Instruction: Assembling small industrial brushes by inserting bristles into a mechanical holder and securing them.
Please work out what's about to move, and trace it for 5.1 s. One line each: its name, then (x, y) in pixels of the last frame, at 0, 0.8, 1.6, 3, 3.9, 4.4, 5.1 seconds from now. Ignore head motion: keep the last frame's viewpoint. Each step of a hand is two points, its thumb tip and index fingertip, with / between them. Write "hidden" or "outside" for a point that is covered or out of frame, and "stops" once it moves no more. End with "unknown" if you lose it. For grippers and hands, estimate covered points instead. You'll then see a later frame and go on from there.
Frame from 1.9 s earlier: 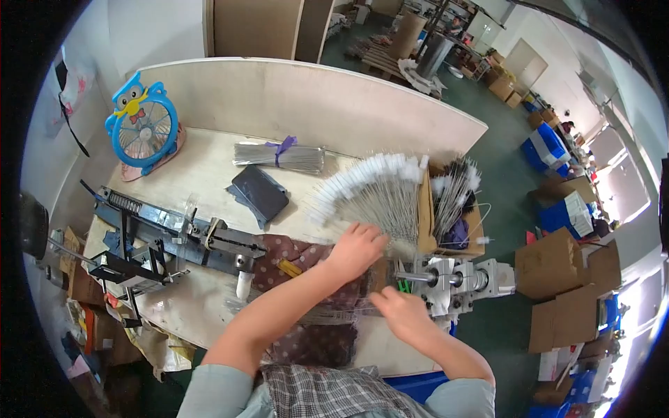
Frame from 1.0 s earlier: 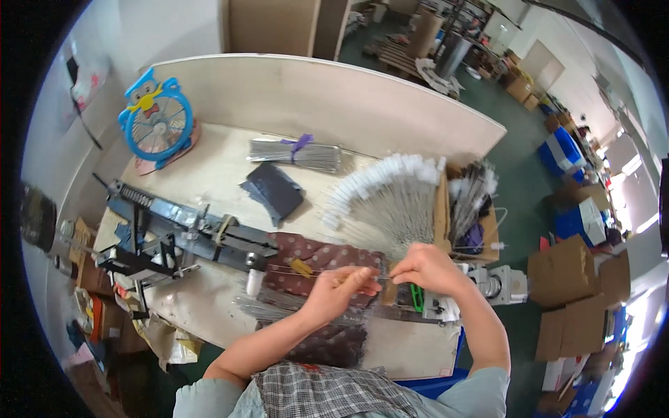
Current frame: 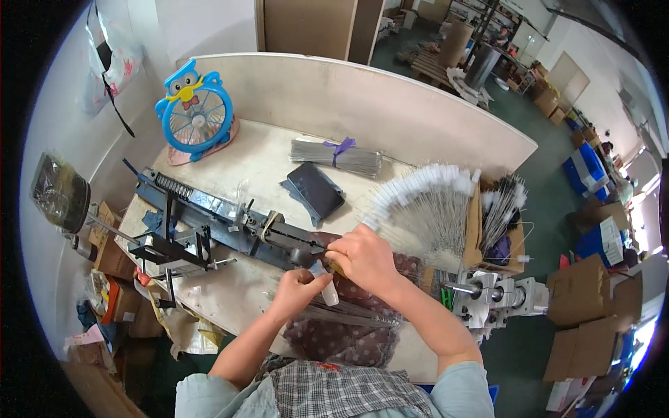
yellow bristle clip: (337, 268) (351, 272) (385, 267) (343, 256) (341, 253) (343, 255) (344, 259)
white bristle tuft: hidden hidden (358, 266) (336, 254) (341, 254) (343, 256) (341, 260)
left hand: (328, 279)/(314, 291) (219, 267)/(228, 272) (354, 274)/(361, 277) (320, 252)/(335, 261) (339, 260)/(339, 257) (334, 259)/(338, 256) (306, 256)/(335, 258)
right hand: (333, 254)/(334, 251) (356, 279)/(360, 272) (393, 270)/(394, 259) (342, 263)/(346, 246) (352, 264)/(349, 253) (352, 265)/(353, 251) (366, 277)/(368, 267)

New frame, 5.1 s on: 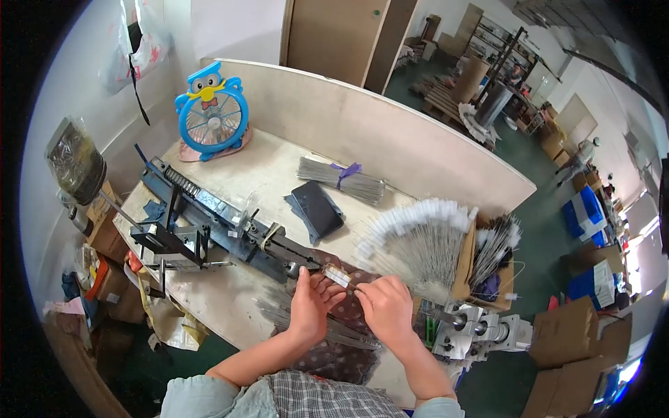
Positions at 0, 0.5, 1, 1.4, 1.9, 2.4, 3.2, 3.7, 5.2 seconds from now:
yellow bristle clip: (339, 277) (339, 288) (339, 288) (339, 288) (339, 288) (339, 288) (339, 288) hidden (344, 293)
white-wrapped clamp lever: (321, 288) (321, 288) (321, 288) (321, 288) (284, 270) (317, 292) (317, 292) (328, 298) (306, 292)
brush stem wire: hidden hidden hidden hidden (357, 318) (438, 229) (367, 288) (379, 289) (378, 289)
white bristle tuft: (338, 276) (354, 275) (354, 275) (354, 275) (354, 275) (349, 280) hidden hidden hidden
left hand: (304, 268)/(331, 275) (325, 298)/(327, 287) (134, 263)/(144, 268) (259, 295)/(267, 293) (273, 265)/(302, 289) (421, 304)/(420, 298) (345, 321)/(344, 316) (319, 286)/(315, 302) (174, 292)/(167, 289)
right hand: (358, 297)/(361, 287) (364, 335)/(366, 329) (374, 333)/(382, 333) (382, 338)/(384, 333) (415, 341)/(411, 331) (435, 291)/(435, 284) (368, 293)/(371, 289) (325, 268)/(327, 265) (346, 300)/(352, 287)

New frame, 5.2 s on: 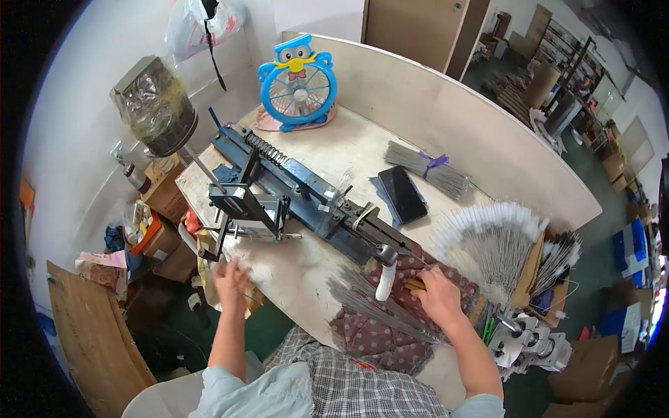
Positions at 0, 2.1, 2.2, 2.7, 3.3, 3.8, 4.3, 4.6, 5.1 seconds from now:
yellow bristle clip: (415, 284) (453, 300) (450, 293) (420, 256) (419, 266) stops
white bristle tuft: hidden (442, 271) (423, 261) (421, 260) (419, 262) (417, 262) (420, 260) (423, 264) (424, 265)
left hand: (234, 260)/(226, 255) (433, 278)/(436, 283) (419, 269)/(423, 274) (416, 265)/(421, 272) (408, 264)/(411, 273) (393, 251)/(413, 257) (413, 264)/(415, 264) (416, 266)/(416, 263) (406, 263)/(410, 266)
right hand: (415, 292)/(422, 280) (460, 291)/(462, 286) (458, 281)/(460, 275) (434, 260)/(433, 249) (431, 267)/(427, 259) (410, 273)/(421, 255) (427, 276)/(429, 264) (427, 277)/(429, 264) (424, 274)/(432, 259)

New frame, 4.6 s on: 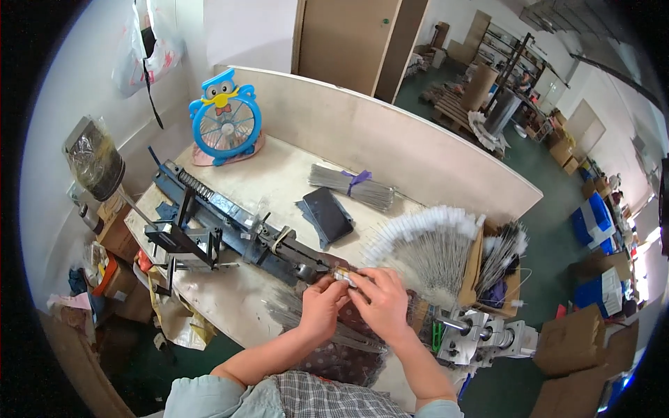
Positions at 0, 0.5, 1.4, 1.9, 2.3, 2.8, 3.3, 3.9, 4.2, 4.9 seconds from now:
white-wrapped clamp lever: (324, 298) (324, 298) (324, 298) (324, 298) (324, 298) (324, 298) (290, 280) (296, 278) stops
brush stem wire: (392, 299) (392, 299) (392, 299) (392, 299) (392, 299) (392, 299) (392, 299) (389, 309) (386, 280) hidden
brush stem wire: hidden hidden hidden hidden hidden hidden hidden hidden (483, 318) (374, 293)
white bristle tuft: (346, 278) (347, 278) (349, 279) (358, 279) (358, 279) (358, 279) (358, 279) (354, 305) (348, 269) hidden
left hand: (343, 280)/(344, 278) (334, 279)/(338, 282) (312, 272)/(340, 276) (257, 289)/(261, 282) (140, 266)/(149, 270) (293, 302)/(296, 294) (269, 276)/(294, 296) (423, 322)/(431, 309) (416, 299)/(426, 288) (387, 287)/(397, 295)
right hand: (355, 290)/(354, 277) (351, 287)/(356, 272) (366, 299)/(369, 290) (377, 338)/(378, 332) (394, 347)/(394, 344) (393, 353)/(393, 347) (392, 354)/(392, 352) (489, 380)/(489, 375) (505, 355)/(505, 351) (423, 313)/(424, 308)

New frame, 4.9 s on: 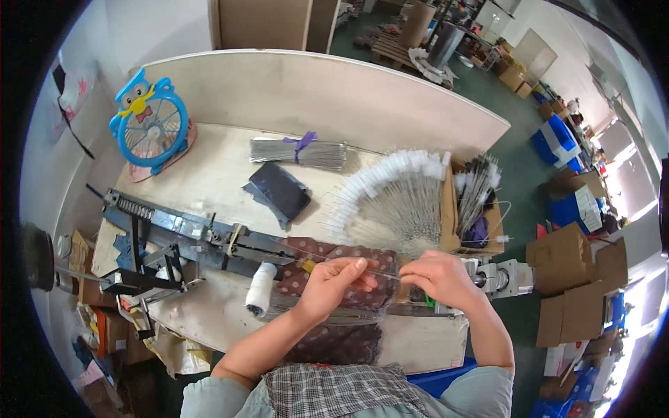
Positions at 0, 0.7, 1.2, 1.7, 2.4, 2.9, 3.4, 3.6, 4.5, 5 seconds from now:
yellow bristle clip: (309, 265) (309, 265) (309, 265) (309, 265) (321, 280) (340, 284) (358, 279) (329, 254) (323, 261) (315, 258)
white-wrapped clamp lever: (260, 289) (260, 289) (262, 289) (303, 293) (292, 292) stops
brush stem wire: (350, 266) (346, 271) (361, 271) (361, 266) (369, 270) stops
white bristle tuft: hidden hidden hidden hidden hidden (227, 296) (346, 265) (315, 264) (308, 266) (319, 269)
left hand: (363, 262)/(376, 266) (350, 265)/(359, 266) (247, 283)/(264, 284) (306, 284)/(294, 296) (199, 290)/(209, 292) (233, 298)/(239, 298) (336, 269)/(343, 272) (306, 266)/(314, 267) (299, 261)/(315, 259) (311, 265)/(315, 262)
right hand: (409, 278)/(409, 272) (391, 279)/(390, 272) (302, 264)/(303, 259) (316, 261)/(315, 254) (321, 287)/(325, 280) (351, 285)/(348, 276) (372, 281)/(368, 268) (344, 266)/(341, 254) (324, 268)/(321, 250) (331, 273)/(327, 257)

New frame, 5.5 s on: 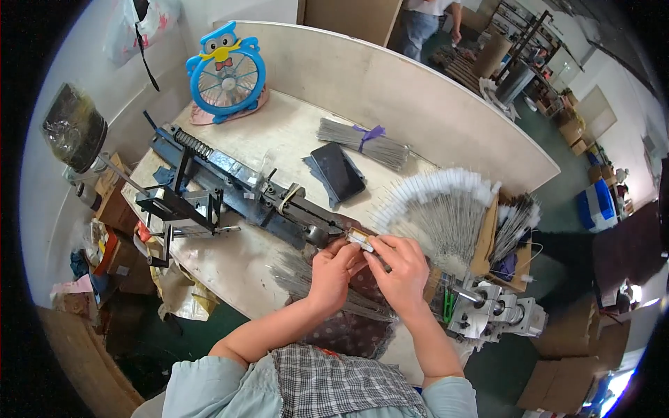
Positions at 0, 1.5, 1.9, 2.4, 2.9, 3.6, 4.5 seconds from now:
yellow bristle clip: (361, 240) (358, 240) (360, 241) (357, 253) stops
white bristle tuft: (361, 241) (361, 241) (365, 240) (367, 245) (367, 245) (367, 245) (358, 270)
left hand: (354, 243)/(357, 243) (351, 244)/(356, 240) (344, 237)/(355, 240) (340, 253)/(347, 247) (181, 245)/(190, 244) (276, 256)/(286, 252) (430, 279)/(432, 273)
right hand: (371, 255)/(374, 242) (365, 252)/(369, 237) (375, 261)/(381, 249) (378, 289)/(382, 276) (379, 313)/(381, 308) (401, 322)/(397, 311) (465, 279)/(468, 270)

